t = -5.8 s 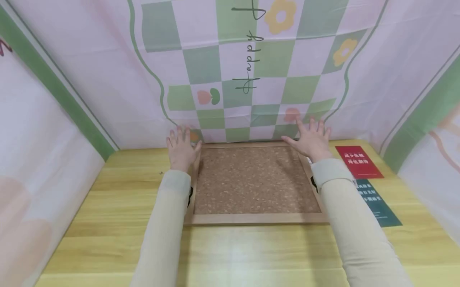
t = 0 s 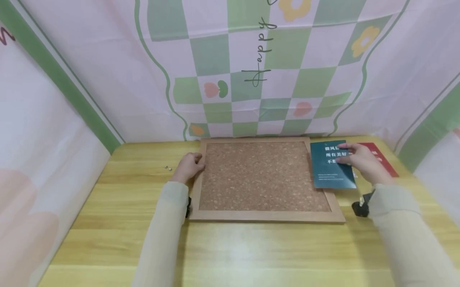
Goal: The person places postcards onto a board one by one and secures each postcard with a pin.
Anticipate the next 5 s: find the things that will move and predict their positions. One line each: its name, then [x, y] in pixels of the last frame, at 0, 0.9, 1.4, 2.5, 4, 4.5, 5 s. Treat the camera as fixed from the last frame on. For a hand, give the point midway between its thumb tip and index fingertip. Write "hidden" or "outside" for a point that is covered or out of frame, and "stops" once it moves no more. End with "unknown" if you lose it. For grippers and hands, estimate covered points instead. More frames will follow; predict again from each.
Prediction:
dark teal postcard with white text: [333, 165] [285, 160] [261, 164] [233, 174] [222, 181] stops
right hand: [346, 153] [298, 149] [276, 153] [248, 164] [239, 170] stops

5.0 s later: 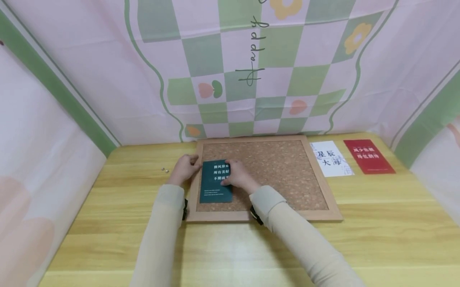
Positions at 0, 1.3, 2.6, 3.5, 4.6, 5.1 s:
small metal pin: hidden hidden [183, 177] hidden hidden [192, 166]
left hand: [209, 159] [205, 158] [194, 171] [194, 178] [196, 174] [201, 164]

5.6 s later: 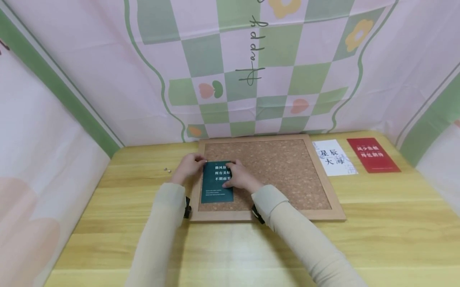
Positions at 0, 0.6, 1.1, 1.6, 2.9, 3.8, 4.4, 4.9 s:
small metal pin: [207, 162] [215, 162] stops
left hand: [215, 160] [223, 160] stops

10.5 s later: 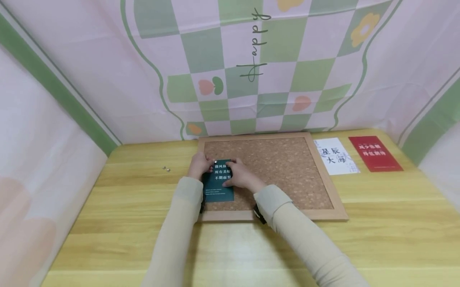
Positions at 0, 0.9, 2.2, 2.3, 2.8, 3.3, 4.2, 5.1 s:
left hand: [224, 162] [224, 164] [224, 160] [222, 159] [213, 155] [210, 156] stops

